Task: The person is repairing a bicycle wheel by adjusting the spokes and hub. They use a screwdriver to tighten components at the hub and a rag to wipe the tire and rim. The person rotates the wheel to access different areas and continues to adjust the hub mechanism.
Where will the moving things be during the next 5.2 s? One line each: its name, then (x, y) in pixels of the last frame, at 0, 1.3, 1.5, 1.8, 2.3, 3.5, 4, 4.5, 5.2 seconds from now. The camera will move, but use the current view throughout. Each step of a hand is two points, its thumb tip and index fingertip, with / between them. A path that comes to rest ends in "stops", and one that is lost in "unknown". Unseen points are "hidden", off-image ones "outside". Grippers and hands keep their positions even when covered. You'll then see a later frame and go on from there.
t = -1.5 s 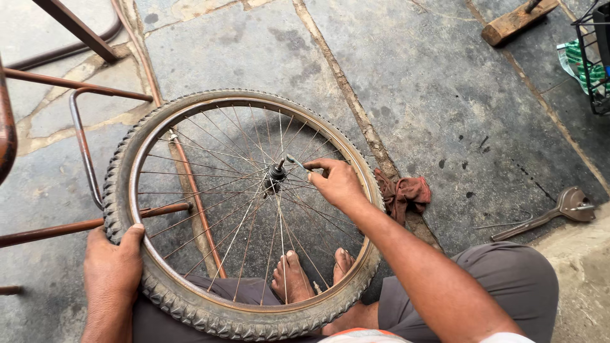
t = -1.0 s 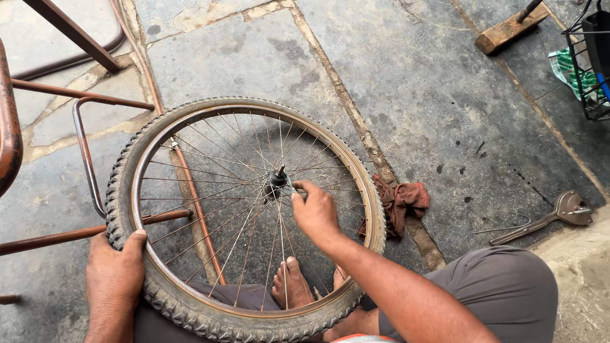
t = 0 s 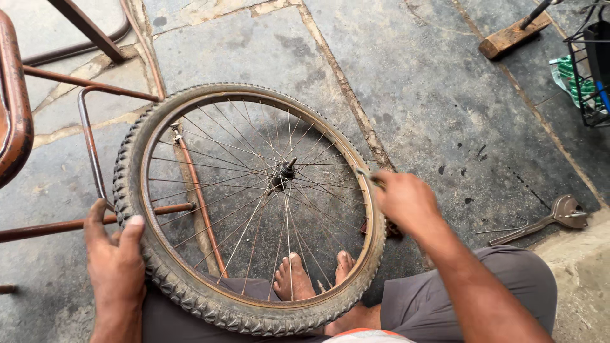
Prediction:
bicycle wheel with knobby tire: (255, 205) (321, 112) (235, 139) (180, 207) (213, 235) (209, 209) (211, 214) (227, 198) (340, 154)
teal toothbrush: (372, 179) (443, 222) (407, 216) (319, 205) (306, 194) (306, 197) (305, 197) (326, 197) (373, 190)
left hand: (140, 220)/(112, 203) (292, 48)/(233, 22) (134, 114)/(139, 133) (28, 218)/(65, 231) (133, 215)/(115, 197) (232, 157)/(229, 157) (178, 140)/(171, 119) (237, 160)/(238, 155) (324, 156)/(333, 139)
right hand: (379, 191)/(377, 181) (449, 240)/(453, 224) (411, 228)/(412, 211) (332, 220)/(325, 201) (314, 209)/(309, 199) (312, 207)/(308, 197) (312, 209)/(310, 197) (329, 206)/(330, 195) (376, 200)/(380, 192)

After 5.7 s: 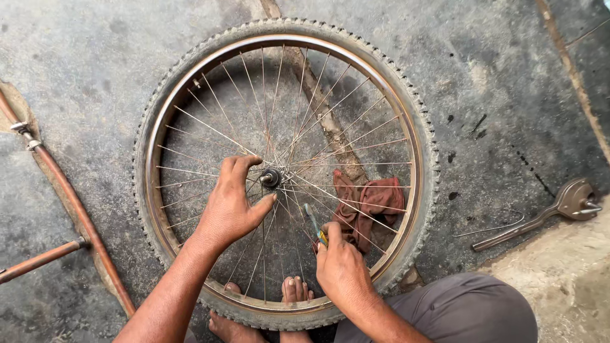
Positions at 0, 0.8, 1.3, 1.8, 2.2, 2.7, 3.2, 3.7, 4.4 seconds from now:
teal toothbrush: (317, 229) (305, 229) (304, 226) (297, 229) (298, 230) (297, 232) (294, 232) stops
left hand: (267, 196)/(256, 159) (264, 178)/(261, 172) (271, 180)/(271, 175) (241, 204)/(246, 188) (173, 190)/(173, 195) (259, 189)/(252, 194) (259, 184)/(254, 187) (184, 164)/(185, 166) (253, 186)/(259, 185)
right hand: (320, 247)/(327, 230) (312, 250)/(319, 233) (311, 247)/(318, 232) (306, 251)/(313, 235) (306, 252)/(312, 236) (305, 254)/(311, 238) stops

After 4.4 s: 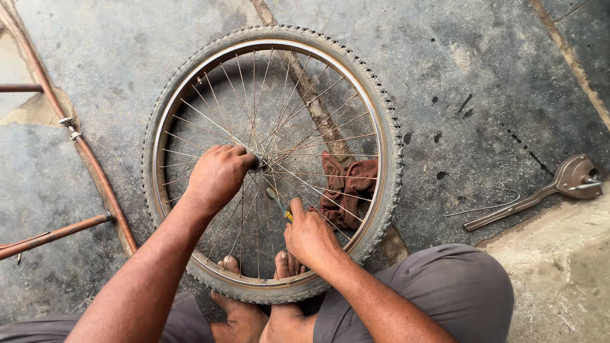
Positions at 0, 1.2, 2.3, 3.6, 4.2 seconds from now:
bicycle wheel with knobby tire: (271, 164) (271, 164) (271, 164) (139, 131) (163, 179)
teal toothbrush: (283, 210) (281, 210) (482, 165) (470, 308) (470, 308)
reddish-brown rag: (348, 191) (348, 191) (348, 191) (347, 200) (346, 221)
left hand: (243, 165)/(249, 164) (217, 155)/(209, 158) (325, 319)/(331, 266) unknown
right hand: (288, 228)/(296, 213) (287, 229)/(294, 212) (464, 166)/(467, 153) (350, 223)/(344, 208) (352, 208)/(376, 197)

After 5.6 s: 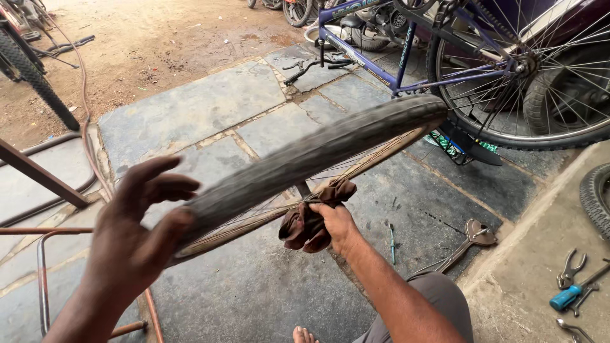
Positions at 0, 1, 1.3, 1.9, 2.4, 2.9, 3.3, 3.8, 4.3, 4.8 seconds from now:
bicycle wheel with knobby tire: (305, 176) (259, 225) (252, 241) (266, 242) (221, 246) (236, 242) (249, 204) (264, 213) (337, 186) (334, 189)
reddish-brown rag: (311, 219) (293, 239) (291, 250) (308, 269) (360, 261) (422, 268) (380, 243) (291, 209) (316, 237) (293, 260)
left hand: (176, 217)/(168, 180) (223, 265)/(214, 248) (231, 250)/(234, 241) (244, 256)/(246, 248) (131, 217)/(132, 164) (157, 194)/(157, 156) (239, 154)/(226, 142) (257, 174)/(245, 163) (148, 281)/(142, 266) (238, 276)/(234, 210)
right hand: (313, 204)/(303, 207) (299, 244)/(305, 243) (295, 257)/(302, 256) (298, 251)/(292, 254) (367, 254)/(379, 250) (416, 250)/(431, 247) (373, 252)/(386, 254) (285, 230)/(297, 215) (321, 205)/(317, 208) (303, 233)/(298, 237)

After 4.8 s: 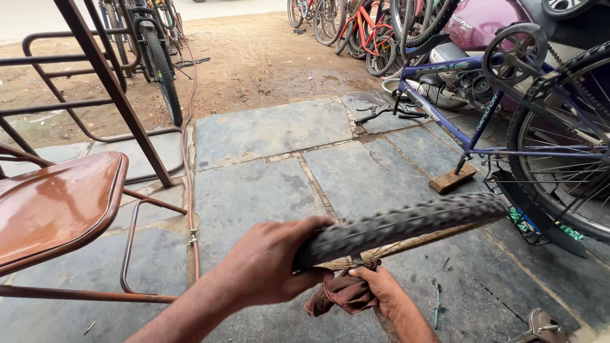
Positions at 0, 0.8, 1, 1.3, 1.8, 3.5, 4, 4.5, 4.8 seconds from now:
bicycle wheel with knobby tire: (396, 238) (352, 253) (357, 255) (350, 264) (293, 260) hidden (317, 210) (297, 239) (283, 243)
reddish-brown rag: (343, 293) (366, 275) (364, 291) (360, 315) (380, 316) outside (391, 336) (403, 320) (403, 320)
left hand: (324, 280)/(330, 226) (304, 262)/(310, 244) (314, 259)/(315, 254) (306, 263)/(302, 264) (292, 265)/(287, 262) unknown
right hand: (355, 271)/(349, 273) (365, 281)/(369, 271) (358, 288)/(368, 288) (356, 291)/(360, 294) (377, 304)/(382, 293) outside/(391, 340) (399, 329)/(418, 326) (333, 266)/(337, 256) (312, 264)/(317, 254)

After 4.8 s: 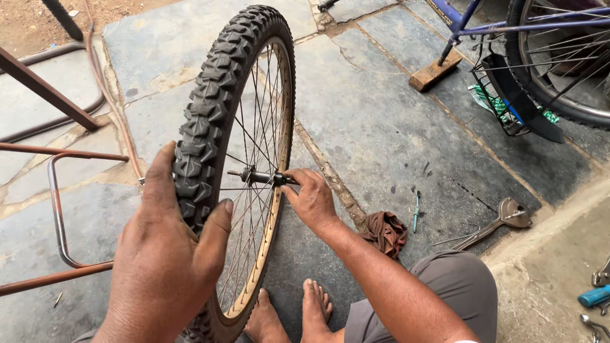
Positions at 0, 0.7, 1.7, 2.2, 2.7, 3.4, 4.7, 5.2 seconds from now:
bicycle wheel with knobby tire: (240, 175) (237, 183) (230, 186) (234, 193) (237, 196) (244, 192) (250, 194) (251, 193)
left hand: (226, 209)/(164, 148) (224, 235)/(161, 174) (218, 252)/(129, 189) (195, 221)/(202, 217) (219, 209)/(226, 201) (234, 207)/(237, 198) (241, 208)/(245, 201) (242, 208)/(244, 200)
right hand: (283, 190)/(287, 178) (291, 188)/(294, 186) (296, 191)/(299, 192) (294, 190)/(302, 204) (287, 204)/(289, 193) (290, 200)/(293, 195) (293, 205)/(290, 206) (295, 200)/(291, 203)

